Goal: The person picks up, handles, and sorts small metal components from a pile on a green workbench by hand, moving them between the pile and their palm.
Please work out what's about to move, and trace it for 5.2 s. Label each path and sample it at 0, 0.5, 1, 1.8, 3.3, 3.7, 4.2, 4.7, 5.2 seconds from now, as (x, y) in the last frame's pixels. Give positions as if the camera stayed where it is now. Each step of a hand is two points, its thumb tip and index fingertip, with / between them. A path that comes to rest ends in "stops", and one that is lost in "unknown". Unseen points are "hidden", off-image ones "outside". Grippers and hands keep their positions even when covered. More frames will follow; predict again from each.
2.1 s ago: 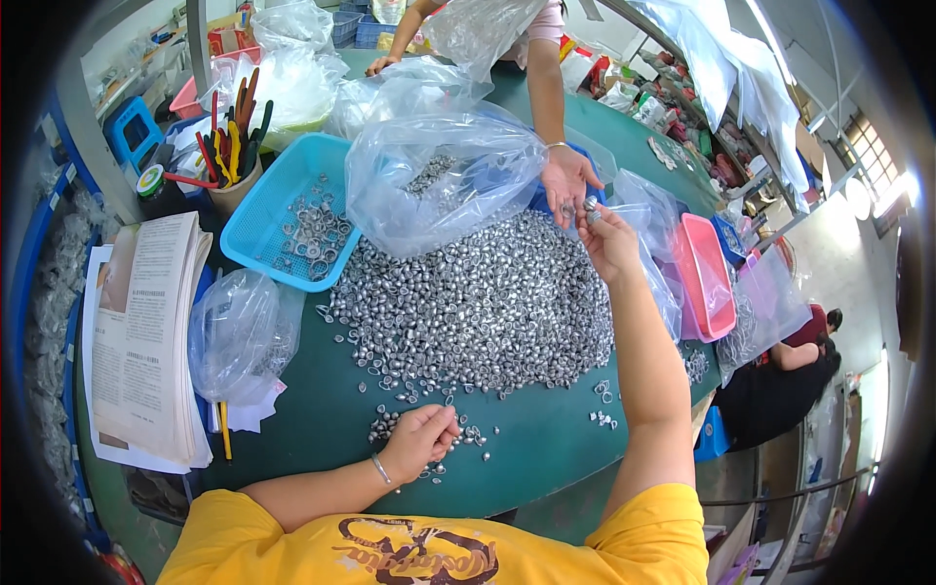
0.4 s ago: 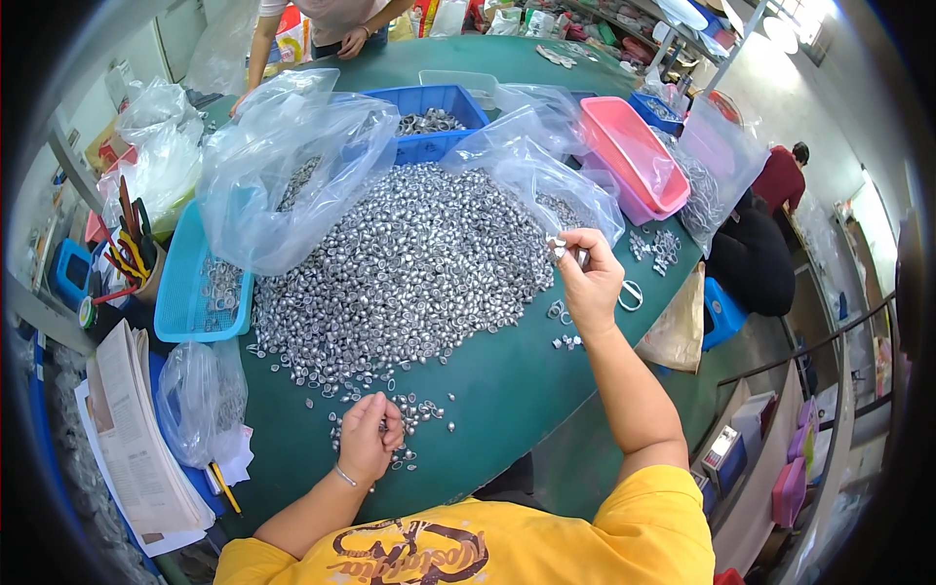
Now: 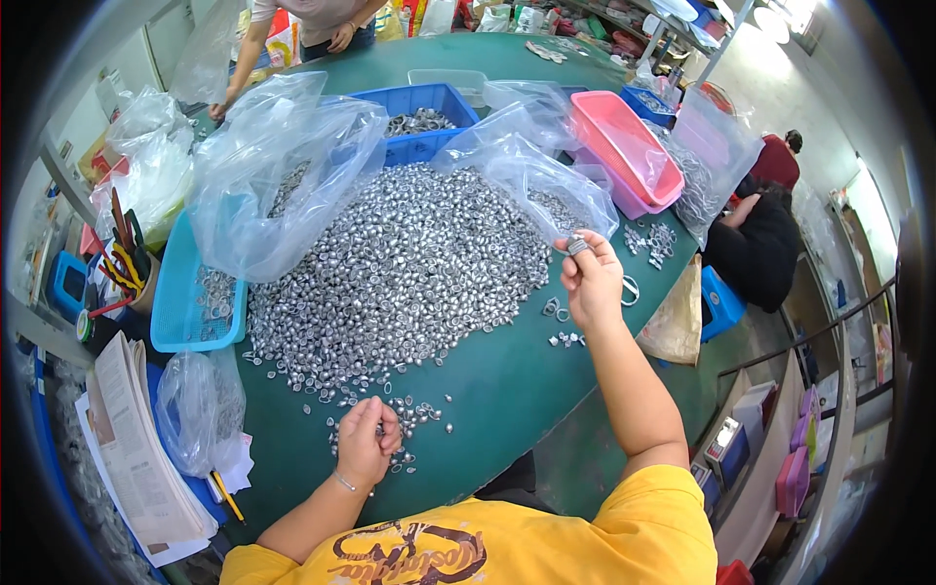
pink plastic basket: (627, 146) (627, 146) (636, 137) (583, 177) stops
few silver metal rings: (576, 246) (650, 238) hidden hidden hidden hidden hidden hidden hidden
handful of silver metal caps: (380, 430) (373, 431) (378, 433) (374, 429) hidden (369, 459) (340, 452) (352, 455) (364, 456)
left hand: (372, 399)/(388, 418) (365, 398)/(381, 420) (370, 402)/(385, 425) (329, 400)/(377, 385) (404, 447)/(403, 442) (395, 457)/(395, 454) (354, 449)/(353, 445) (387, 450)/(383, 445) (390, 453)/(391, 451)
right hand: (575, 247)/(578, 231) (658, 227)/(652, 223) (656, 184)/(656, 172) (471, 391)/(466, 382) (441, 438)/(437, 433) (418, 444)/(414, 436) (412, 443)/(409, 438) (433, 449)/(432, 432) (409, 430)/(405, 423)

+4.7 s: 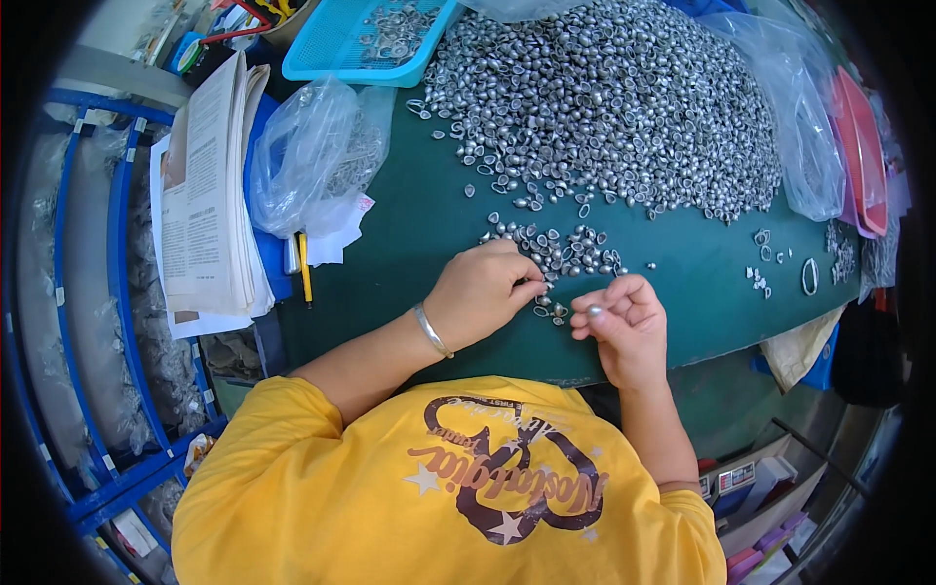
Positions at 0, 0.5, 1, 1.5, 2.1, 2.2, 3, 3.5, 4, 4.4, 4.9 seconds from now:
handful of silver metal caps: (501, 272) (510, 280) hidden hidden (519, 266) (516, 264) (504, 258) (497, 254) (509, 276) (520, 297) (484, 273)
small bunch of silver metal caps: (595, 312) (597, 302) (599, 293) (606, 295) (614, 298) (613, 302) hidden hidden hidden (595, 310) (608, 298)
left hand: (538, 285)/(536, 277) (546, 291)/(546, 289) (528, 285)/(534, 281) (554, 272)/(558, 264) (549, 270)/(558, 265) (544, 265)/(556, 261) (535, 262)/(542, 270) (532, 263)/(530, 255) (551, 282)/(543, 278) (548, 302)/(554, 303) (514, 275)/(517, 269)
right hand: (596, 312)/(607, 292) (575, 275)/(578, 265) (613, 284)/(605, 285) (576, 277)/(591, 270) (587, 286)/(591, 282) (589, 283)/(593, 278) (575, 286)/(588, 282) (604, 286)/(608, 283) (593, 290)/(596, 285) (595, 309)/(590, 301) (579, 283)/(580, 282)

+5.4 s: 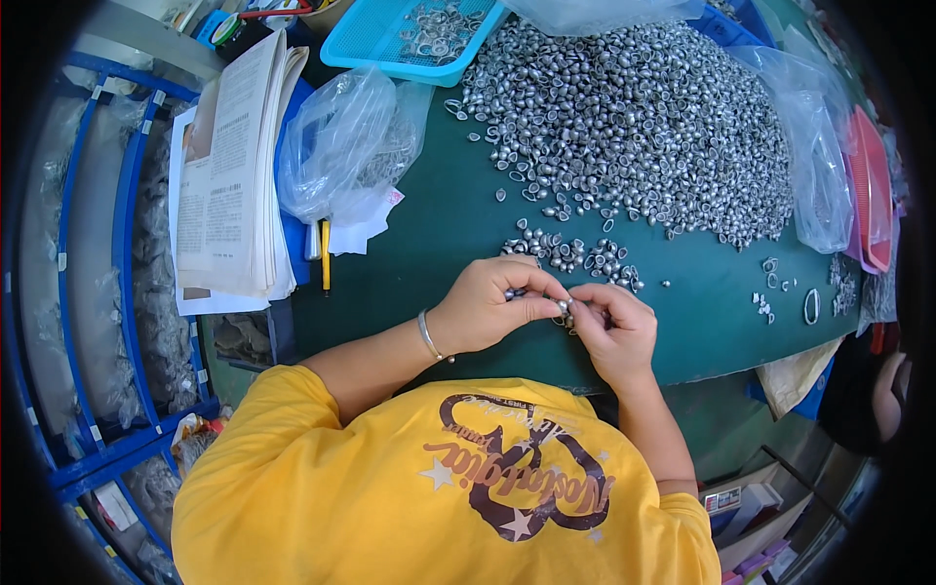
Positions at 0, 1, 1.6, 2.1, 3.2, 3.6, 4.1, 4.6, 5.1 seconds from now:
handful of silver metal caps: (513, 294) (529, 313) (535, 309) (511, 257) hidden hidden hidden (528, 279) (533, 278)
small bunch of silver metal caps: (605, 320) (621, 335) (620, 340) (674, 278) (653, 293) hidden hidden hidden hidden
left hand: (552, 307)/(559, 297) (564, 326)/(570, 313) (552, 315)/(568, 317) (547, 260)/(551, 250) (569, 266)/(576, 266) (566, 251)/(573, 269) (580, 257)/(577, 273) (542, 236)/(547, 259) (576, 257)/(579, 250)
right hand: (574, 303)/(575, 295) (587, 327)/(587, 316) (628, 318)/(603, 325) (643, 262)/(638, 261) (662, 294)/(656, 285) (750, 275)/(748, 277) (753, 282)/(756, 284) (660, 287)/(655, 289) (606, 266)/(598, 256)

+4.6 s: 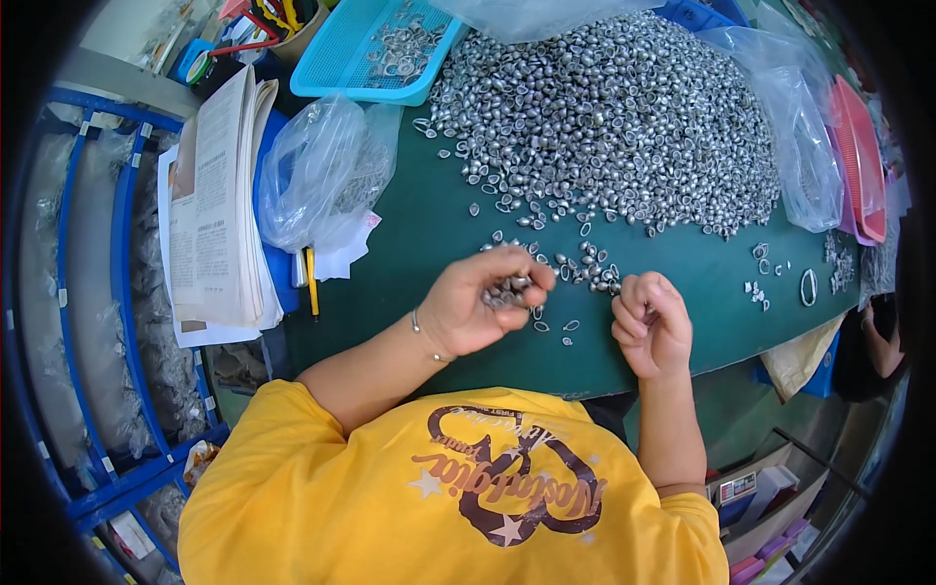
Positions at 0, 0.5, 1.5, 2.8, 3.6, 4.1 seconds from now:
small bunch of silver metal caps: hidden hidden (614, 319) (629, 308) (618, 308) (610, 307)
left hand: (517, 247)/(523, 270) (557, 264)/(559, 256) (542, 304)/(552, 296) (555, 287)/(551, 279) (556, 265)/(563, 273) (557, 280)/(567, 283)
right hand: (642, 288)/(637, 289) (588, 270)/(579, 261) (618, 298)/(613, 312) (622, 276)/(614, 274) (596, 285)/(595, 278) (620, 307)/(611, 301)

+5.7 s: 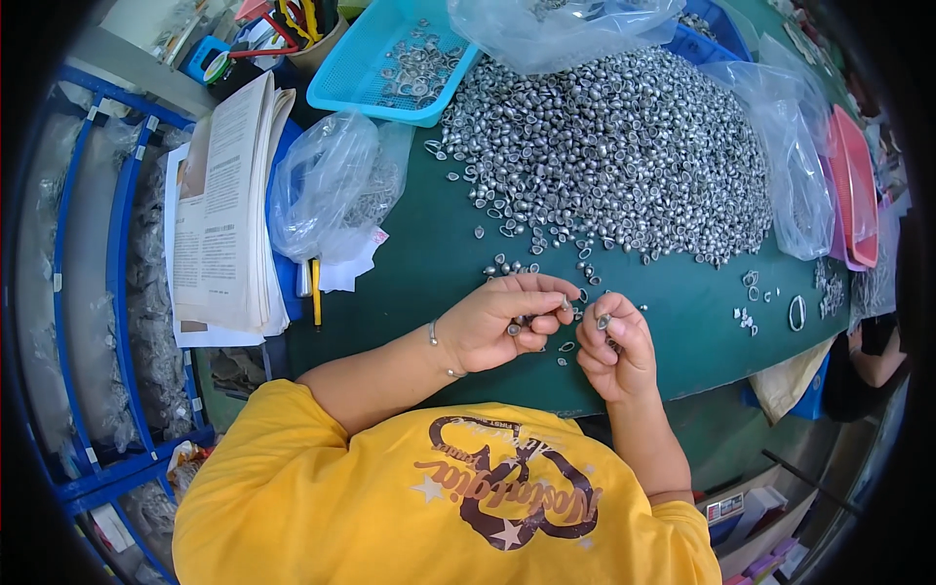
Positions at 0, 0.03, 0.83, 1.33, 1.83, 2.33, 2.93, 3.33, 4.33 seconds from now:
handful of silver metal caps: (518, 325) (517, 325) (485, 236) (518, 247) (535, 277) (529, 298) (522, 326) (511, 328) hidden
small bunch of silver metal caps: (608, 335) (608, 335) hidden hidden hidden hidden (584, 306) (650, 338) hidden
left hand: (552, 293)/(567, 292) (552, 295)/(567, 295) (524, 241)/(522, 244) (550, 257)/(548, 254) (558, 287)/(569, 282) (558, 290)/(562, 297) (551, 281)/(558, 298) (535, 296)/(538, 303) (589, 319)/(592, 310)
right hand: (612, 316)/(604, 311) (613, 316)/(604, 311) (603, 279)/(611, 280) (634, 279)/(632, 271) (595, 286)/(601, 281) (598, 280)/(602, 281) (592, 311)/(587, 305) (665, 331)/(648, 323) (615, 320)/(626, 315)

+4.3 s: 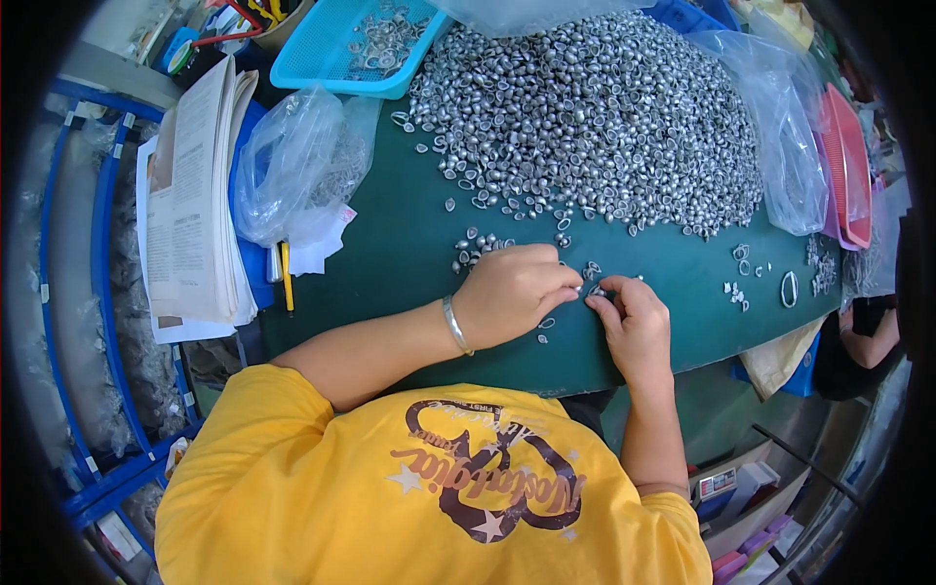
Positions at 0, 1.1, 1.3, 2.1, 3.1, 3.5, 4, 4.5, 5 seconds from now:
handful of silver metal caps: hidden (496, 298) hidden hidden (485, 249) hidden hidden hidden hidden
small bunch of silver metal caps: hidden hidden hidden hidden hidden hidden (593, 318) (577, 290) (559, 261)
left hand: (570, 294)/(573, 284) (522, 261)/(531, 283) (538, 276)/(546, 290) (540, 274)/(548, 284) (510, 250)/(512, 243) (523, 264)/(515, 258) (513, 261)/(505, 255) (506, 251)/(499, 250) (516, 241)/(522, 255)
right hand: (598, 295)/(610, 289) (608, 278)/(605, 275) (593, 278)/(596, 271) (578, 288)/(585, 276) (576, 297)/(583, 289) (581, 299)/(585, 293) (595, 320)/(590, 311) (558, 272)/(559, 277) (572, 251)/(560, 256)

